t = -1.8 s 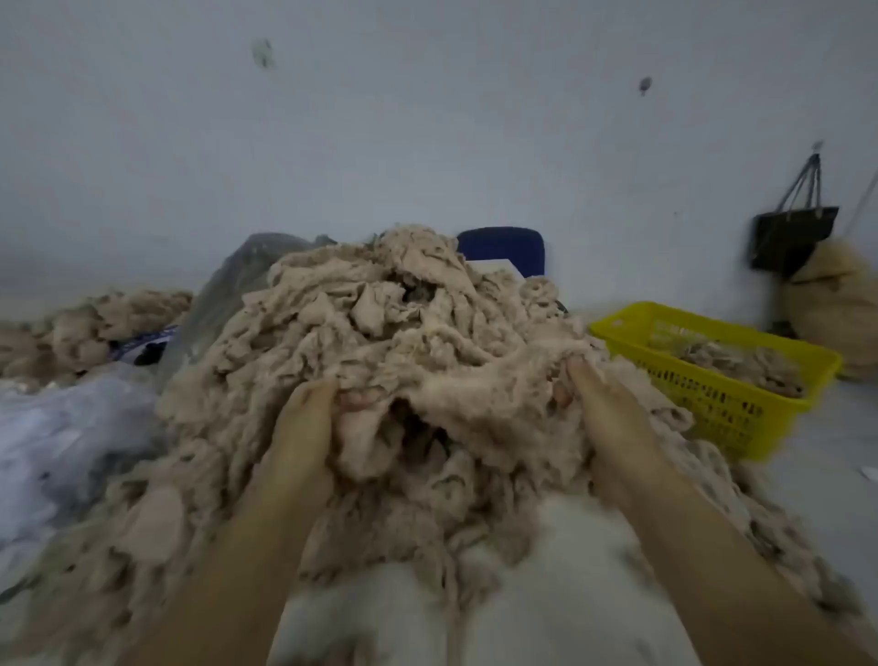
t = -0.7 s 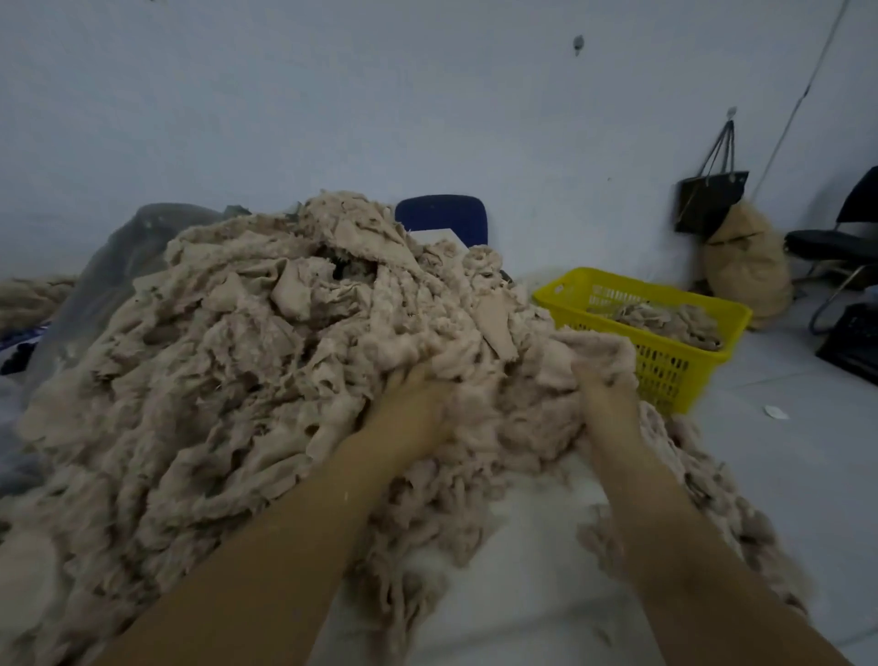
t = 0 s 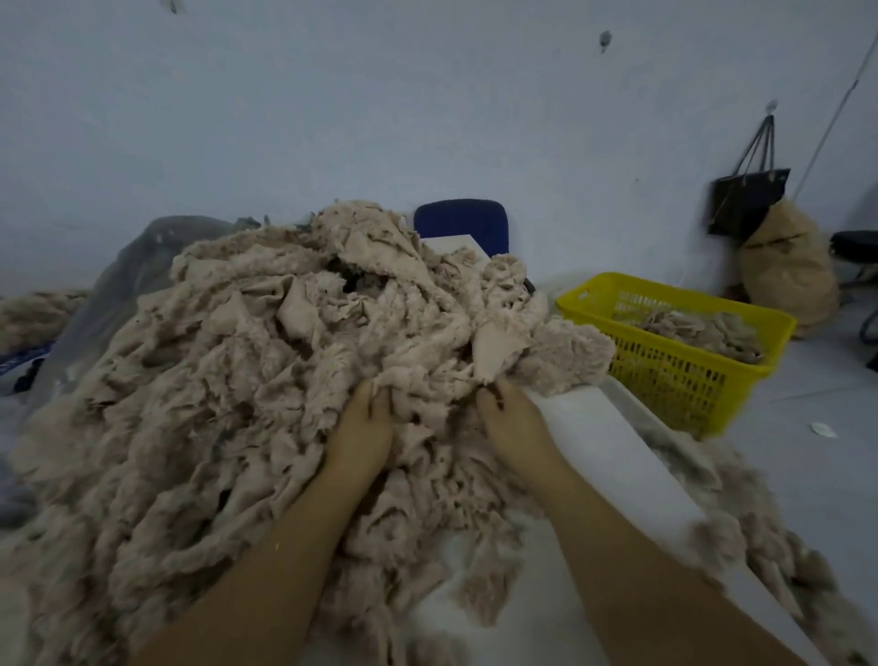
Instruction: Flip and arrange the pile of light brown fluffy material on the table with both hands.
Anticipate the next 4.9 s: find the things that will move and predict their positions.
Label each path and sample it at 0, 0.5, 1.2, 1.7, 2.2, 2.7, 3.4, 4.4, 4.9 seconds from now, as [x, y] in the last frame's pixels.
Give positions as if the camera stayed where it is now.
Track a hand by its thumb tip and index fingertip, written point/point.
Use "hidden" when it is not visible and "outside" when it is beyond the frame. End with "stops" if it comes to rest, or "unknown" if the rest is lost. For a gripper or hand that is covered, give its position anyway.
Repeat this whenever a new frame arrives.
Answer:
pile of light brown fluffy fabric: [329, 391] [323, 393] [313, 414] [320, 413] [293, 424] [295, 422] [289, 435] [295, 430] [301, 431]
left hand: [381, 383]/[381, 373] [438, 402]/[437, 440] [437, 394]/[451, 438] [196, 376]/[202, 391] [391, 390]/[406, 459] [364, 379]/[383, 378] [306, 381]/[323, 370] [364, 526]/[389, 492] [390, 419]/[419, 434]
right hand: [483, 393]/[476, 399] [468, 360]/[452, 375] [457, 404]/[402, 445] [542, 421]/[505, 417] [408, 434]/[382, 429] [440, 423]/[362, 446] [421, 453]/[423, 537] [465, 376]/[434, 391] [465, 404]/[435, 412]

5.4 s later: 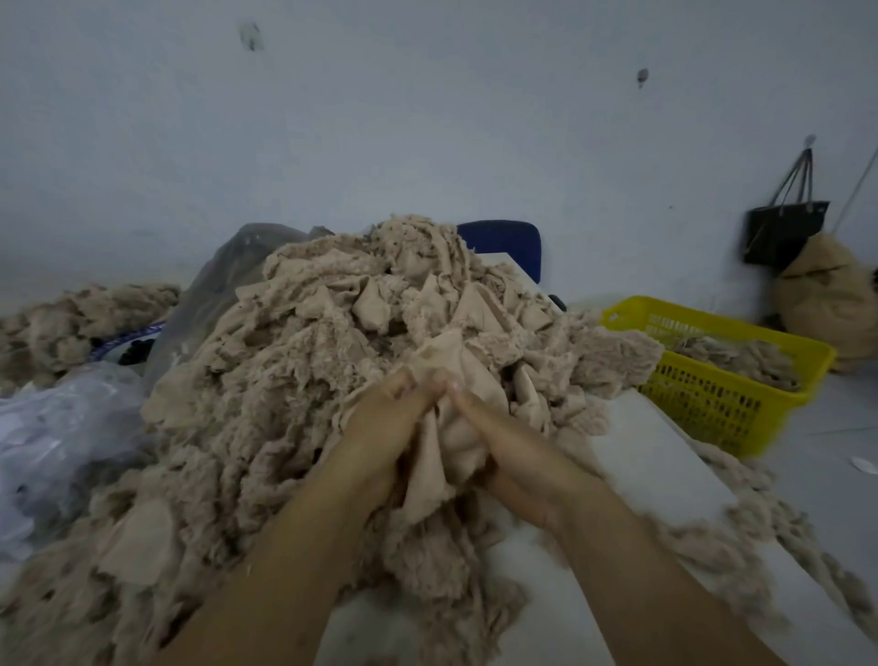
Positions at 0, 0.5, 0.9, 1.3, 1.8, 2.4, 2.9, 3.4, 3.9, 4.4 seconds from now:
left hand: [451, 372]/[460, 388] [410, 338]/[414, 365] [392, 336]/[409, 328] [496, 423]/[487, 443] [418, 386]/[410, 406] [345, 313]/[365, 314] [418, 389]/[440, 411] [354, 340]/[364, 337] [254, 320]/[285, 330] [295, 303]/[326, 303]
right hand: [447, 371]/[420, 374] [492, 380]/[464, 400] [511, 382]/[514, 389] [487, 422]/[475, 408] [516, 411]/[483, 433] [502, 427]/[532, 442] [452, 385]/[431, 331] [496, 389]/[497, 368] [527, 413]/[522, 432] [430, 433]/[418, 431]

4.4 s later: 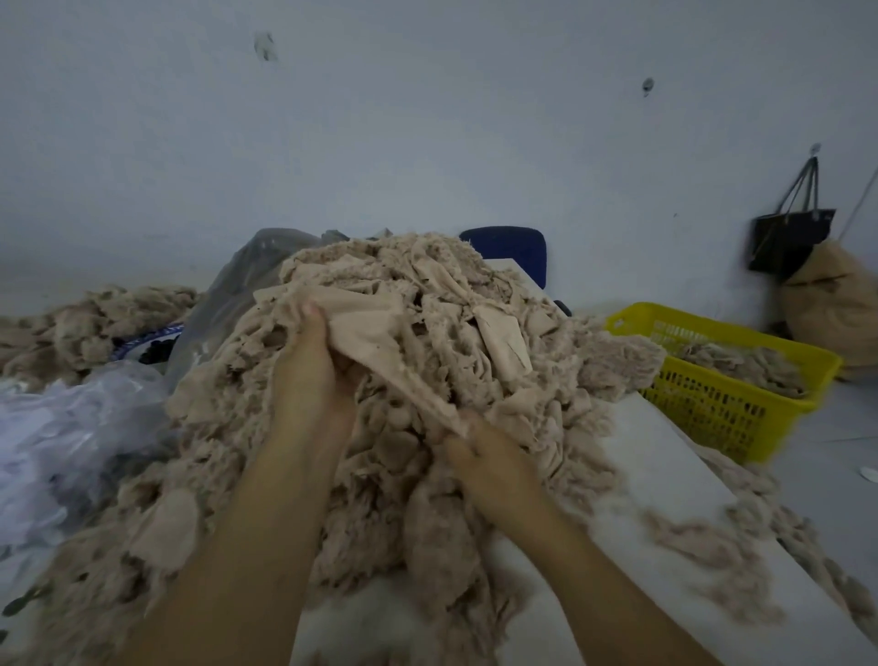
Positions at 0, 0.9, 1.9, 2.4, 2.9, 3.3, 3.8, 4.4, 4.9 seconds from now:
left hand: [316, 306]/[344, 307] [312, 314]/[347, 331] [356, 315]/[377, 326] [344, 296]/[377, 298] [519, 386]/[512, 377] [501, 373]/[507, 399] [372, 342]/[388, 333] [513, 408]/[499, 401] [398, 350]/[407, 375]
right hand: [442, 430]/[431, 429] [505, 386]/[496, 379] [488, 378]/[486, 427] [442, 438]/[449, 466] [518, 382]/[493, 376] [497, 387]/[498, 382] [607, 412]/[602, 432] [666, 369]/[620, 377] [522, 427]/[515, 413]

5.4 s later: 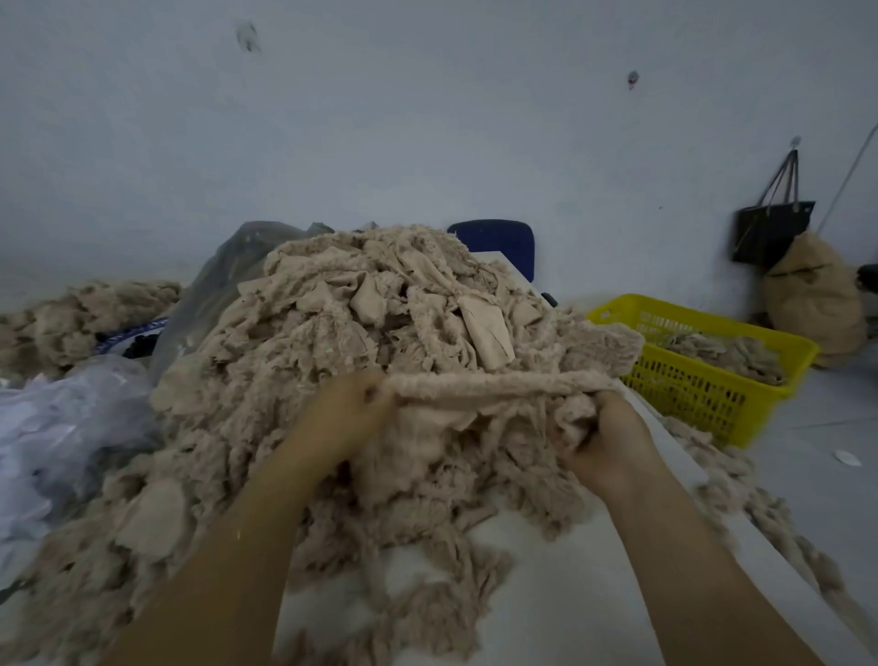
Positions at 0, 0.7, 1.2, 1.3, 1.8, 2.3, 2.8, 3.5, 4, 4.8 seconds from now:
light brown fluffy fabric piece: [460, 412] [484, 391] [452, 407] [442, 389] [438, 379] [420, 385] [470, 397] hidden hidden hidden
left hand: [395, 389]/[390, 406] [466, 348]/[488, 373] [428, 339]/[448, 346] [396, 329]/[419, 330] [397, 315]/[428, 317] [442, 324]/[455, 341] [426, 338]/[447, 347] [474, 399]/[491, 421] [362, 329]/[371, 331] [407, 350]/[425, 340]
right hand: [577, 394]/[558, 381] [550, 360]/[523, 364] [483, 374]/[496, 433] [518, 374]/[524, 435] [487, 370]/[461, 403] [429, 416]/[439, 388] [521, 378]/[504, 372] [508, 439]/[529, 455] [520, 429]/[541, 453] [470, 411]/[476, 455]

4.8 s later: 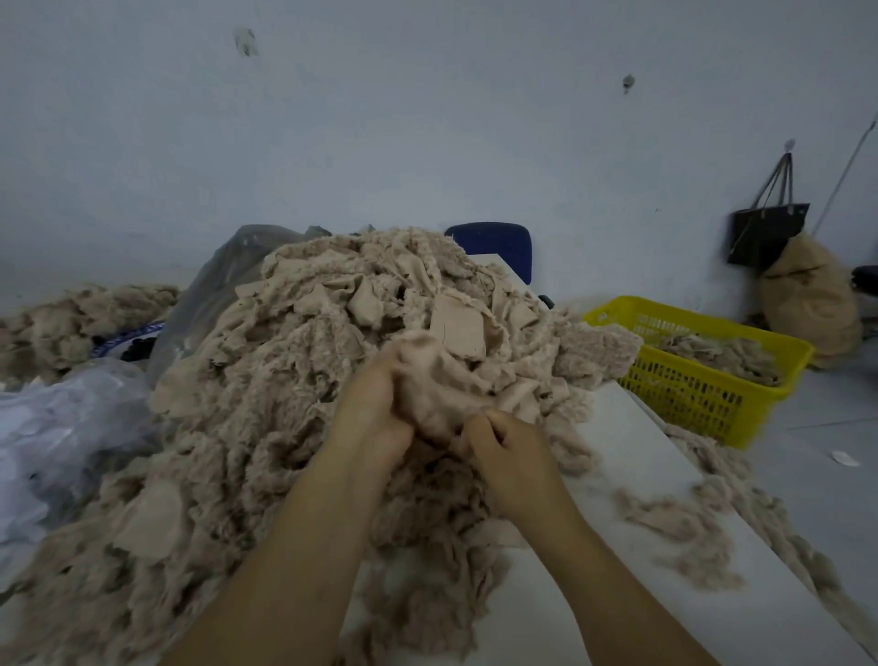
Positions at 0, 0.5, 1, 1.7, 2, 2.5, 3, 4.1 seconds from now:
left hand: [404, 352]/[422, 342] [387, 362]/[417, 362] [487, 414]/[452, 442] [391, 335]/[414, 361] [343, 334]/[376, 332] [336, 309]/[367, 305] [270, 283]/[312, 274] [487, 414]/[488, 425]
right hand: [466, 412]/[472, 456] [452, 405]/[447, 390] [497, 387]/[504, 398] [523, 422]/[517, 434] [538, 433]/[527, 435] [472, 425]/[496, 396] [489, 426]/[508, 472] [490, 383]/[464, 404]

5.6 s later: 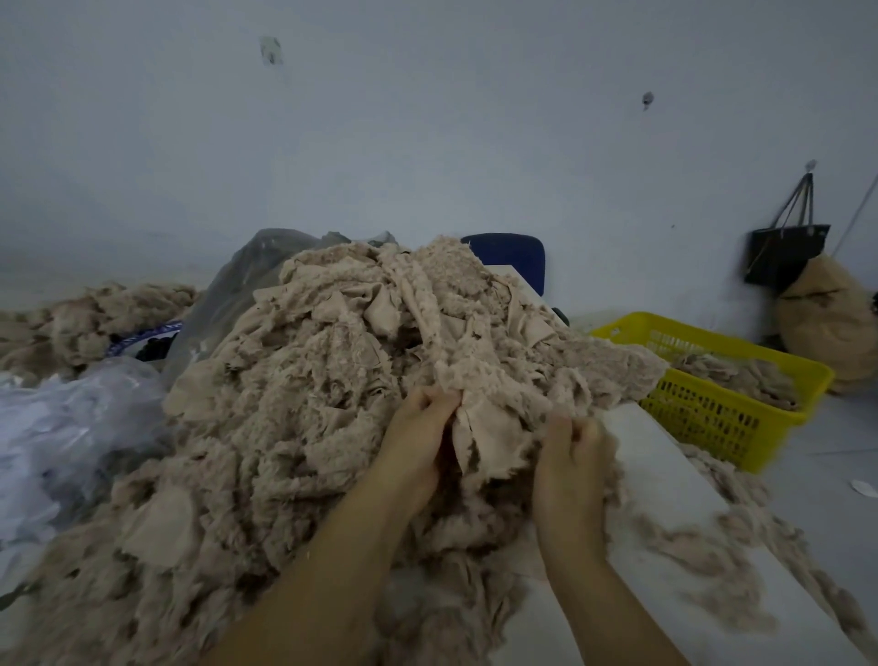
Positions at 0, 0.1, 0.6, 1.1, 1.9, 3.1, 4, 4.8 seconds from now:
left hand: [461, 395]/[459, 406] [469, 403]/[458, 412] [364, 380]/[364, 378] [491, 386]/[499, 415] [285, 301]/[297, 298] [501, 435]/[509, 461] [549, 429]/[548, 392] [526, 371]/[522, 380]
right hand: [558, 406]/[539, 421] [505, 390]/[515, 388] [638, 389]/[613, 390] [545, 351]/[517, 365] [530, 439]/[523, 458] [498, 412]/[472, 434] [558, 364]/[518, 377] [540, 362]/[511, 375]

